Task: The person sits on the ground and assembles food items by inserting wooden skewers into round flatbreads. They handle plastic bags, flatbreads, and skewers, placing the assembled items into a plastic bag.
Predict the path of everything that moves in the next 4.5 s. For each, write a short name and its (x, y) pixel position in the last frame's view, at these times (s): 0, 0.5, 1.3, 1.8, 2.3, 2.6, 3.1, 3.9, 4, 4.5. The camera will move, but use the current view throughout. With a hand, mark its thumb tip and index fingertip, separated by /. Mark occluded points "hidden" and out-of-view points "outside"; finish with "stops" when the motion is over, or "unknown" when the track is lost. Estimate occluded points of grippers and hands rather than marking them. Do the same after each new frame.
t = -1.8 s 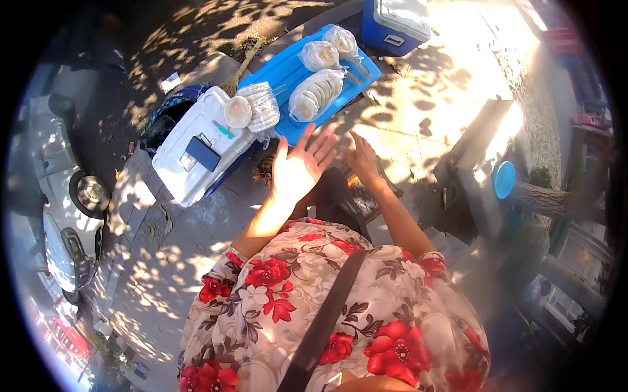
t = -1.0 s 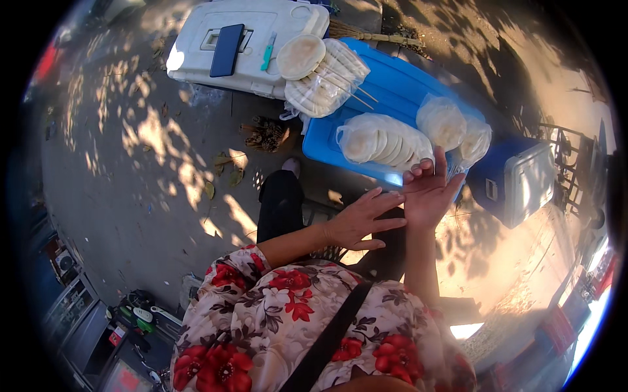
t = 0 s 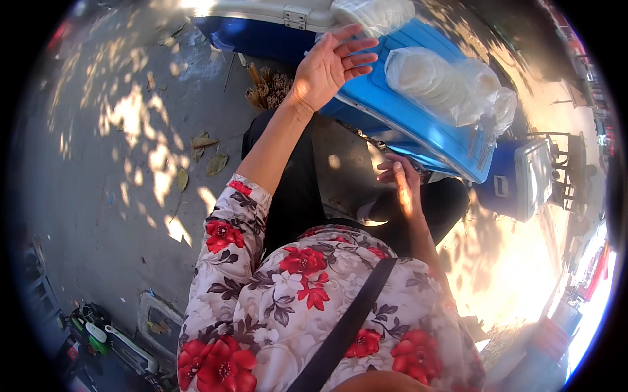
thin clear plastic bag: hidden hidden hidden hidden hidden hidden (319, 79) (305, 95) (305, 96) (316, 91)
left hand: (327, 38)/(360, 33) (367, 139)/(381, 142) (396, 131)/(413, 129) (346, 123)/(371, 117) (308, 64)/(303, 49) (328, 49)/(323, 40) (314, 53)/(305, 52) (321, 91)/(305, 90) (321, 91)/(309, 90) (322, 94)/(319, 91)
right hand: (398, 165)/(387, 158) (397, 174)/(394, 156) (410, 185)/(419, 159) (362, 123)/(360, 106) (333, 100)/(334, 89) (355, 65)/(356, 56) (341, 48)/(341, 40) (350, 70)/(350, 51) stops

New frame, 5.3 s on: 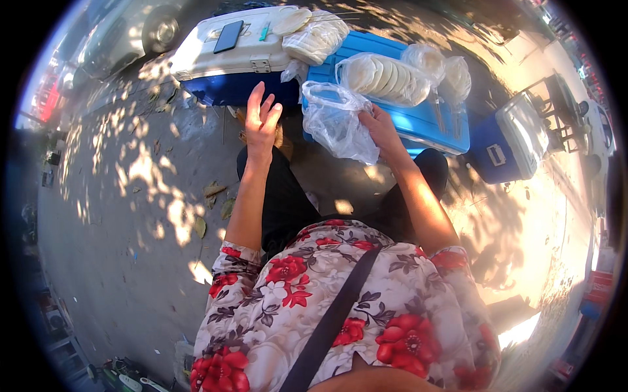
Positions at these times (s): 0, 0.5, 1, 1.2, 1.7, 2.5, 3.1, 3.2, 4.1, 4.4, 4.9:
thin clear plastic bag: (339, 122) (337, 142) (347, 133) (330, 141) (319, 131) (285, 128) (176, 97) (184, 97) (204, 113) (202, 134) (211, 142)
round flatbreads on two skewers: (290, 21) (290, 21) (290, 21) (290, 21) (290, 21) (291, 19) (298, 76) (286, 102) (216, 115) (201, 126) (219, 131)
left hand: (281, 106)/(268, 85) (299, 111)/(305, 110) (272, 111)/(286, 107) (297, 111)/(314, 110) (256, 96)/(264, 86) (288, 160)/(290, 151) (228, 116)/(229, 98) (226, 116)/(227, 99) (266, 121)/(281, 105) (265, 132)/(285, 119) (269, 164)/(300, 145)
right hand: (355, 109)/(348, 107) (375, 138)/(372, 128) (401, 121)/(399, 118) (385, 125)/(387, 115) (386, 109)/(377, 116) (318, 22)/(325, 11) (359, 112)/(356, 121) (351, 128)/(350, 136) (301, 130)/(300, 125) (280, 126)/(275, 121) (286, 153)/(279, 155)

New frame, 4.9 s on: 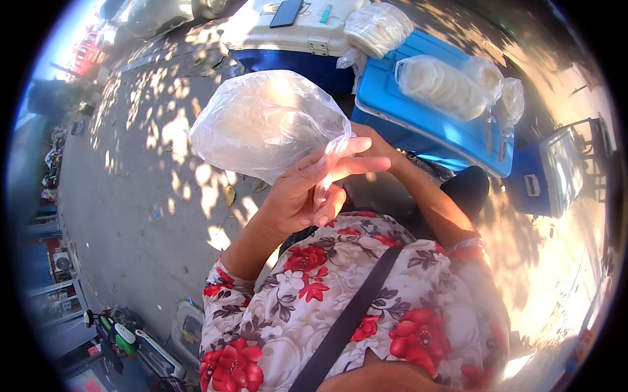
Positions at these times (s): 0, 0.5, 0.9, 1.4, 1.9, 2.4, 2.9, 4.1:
thin clear plastic bag: (267, 122) (323, 180) (322, 154) (301, 124) (295, 153) (306, 139) (310, 144) (305, 110)
round flatbreads on two skewers: (270, 108) (327, 156) (336, 150) (331, 145) (329, 146) (332, 139) (334, 134) (321, 105)
left hand: (327, 158)/(360, 142) (317, 124)/(339, 121) (346, 131)/(354, 118) (309, 167)/(296, 150) (320, 186)/(326, 176) (336, 189)/(341, 185) (338, 185)/(341, 181) (334, 200)/(339, 193)
right hand: (337, 143)/(330, 143) (374, 187)/(370, 196) (372, 186)/(368, 190) (364, 185)/(361, 188) (368, 182)/(363, 190) (369, 181)/(367, 189) (373, 179)/(370, 185) (358, 161)/(353, 153)

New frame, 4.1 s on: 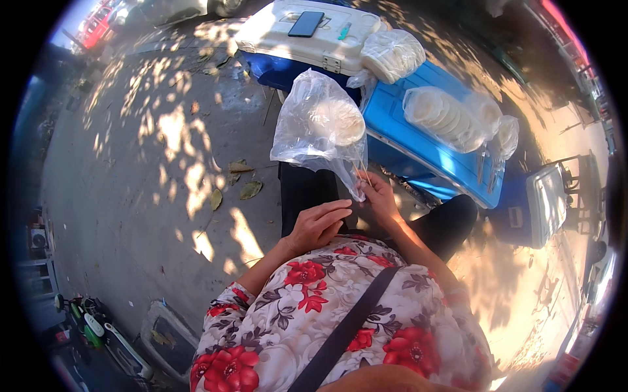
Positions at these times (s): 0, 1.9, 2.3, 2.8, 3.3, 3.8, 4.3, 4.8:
thin clear plastic bag: (316, 125) (248, 176) stops
round flatbreads on two skewers: (338, 122) (250, 170) (250, 167) stops
left hand: (338, 218)/(345, 211) (287, 188)/(298, 181) (286, 184)/(297, 176) stops
right hand: (362, 183)/(357, 174) (296, 205)/(297, 207) (296, 204)/(297, 204) stops

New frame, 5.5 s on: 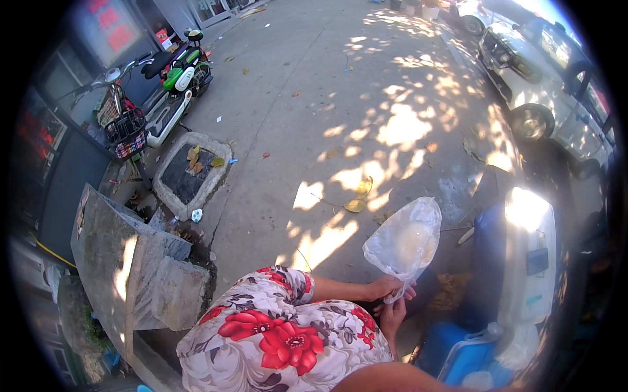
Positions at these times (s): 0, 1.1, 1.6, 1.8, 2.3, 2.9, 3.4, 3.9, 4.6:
thin clear plastic bag: (403, 243) (399, 235) (400, 237) (399, 236) (404, 237) (465, 290) outside outside (502, 376)
round flatbreads on two skewers: (413, 242) (412, 242) (415, 239) (415, 239) (424, 240) (480, 306) outside outside (490, 384)
bag with a row of flatbreads: (478, 382) (478, 382) (478, 382) (478, 382) (478, 382) (478, 382) outside (472, 382) (470, 386)
left hand: (404, 282)/(412, 286) (397, 277)/(406, 280) (397, 271)/(404, 274) (398, 270)/(404, 273) (405, 275)/(411, 275) (435, 323)/(441, 323) (478, 373)/(498, 353) (476, 343)/(476, 345) (457, 355)/(479, 345)
right hand: (390, 295)/(388, 294) (385, 294)/(383, 291) (384, 290)/(383, 282) (384, 290)/(385, 281) (391, 289)/(389, 280) (431, 342)/(428, 334) outside outside outside

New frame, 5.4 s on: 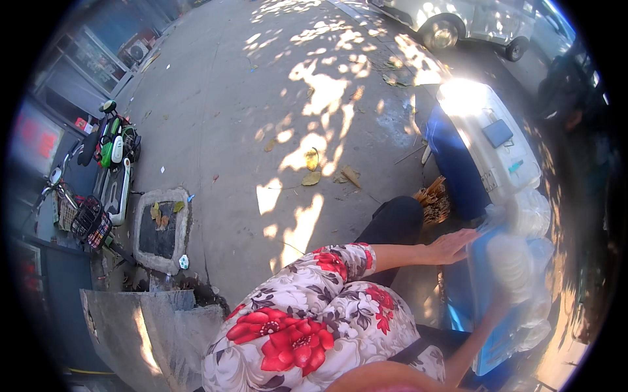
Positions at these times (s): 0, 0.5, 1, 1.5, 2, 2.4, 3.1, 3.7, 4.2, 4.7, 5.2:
small bunch of wooden skewers: hidden hidden hidden hidden hidden (441, 213) (473, 201) (477, 198) (432, 168) (404, 185) (406, 201)
left hand: (464, 258)/(478, 237) (456, 264)/(470, 249) (445, 166)/(446, 155) (426, 196)/(430, 190) (428, 207)/(438, 203) (429, 217)/(436, 208) (430, 217)/(434, 207) (459, 200)/(468, 200) (439, 141)/(452, 148) (398, 188)/(400, 187) (410, 202)/(418, 200)
right hand: (496, 293)/(505, 290) (493, 300)/(499, 295) (472, 310)/(471, 306) (442, 245)/(442, 241) (435, 216)/(440, 211) (440, 214)/(444, 210) (476, 201)/(479, 199) (512, 233)/(508, 229) (428, 252)/(431, 245) (408, 276)/(406, 274) (392, 303)/(389, 301)

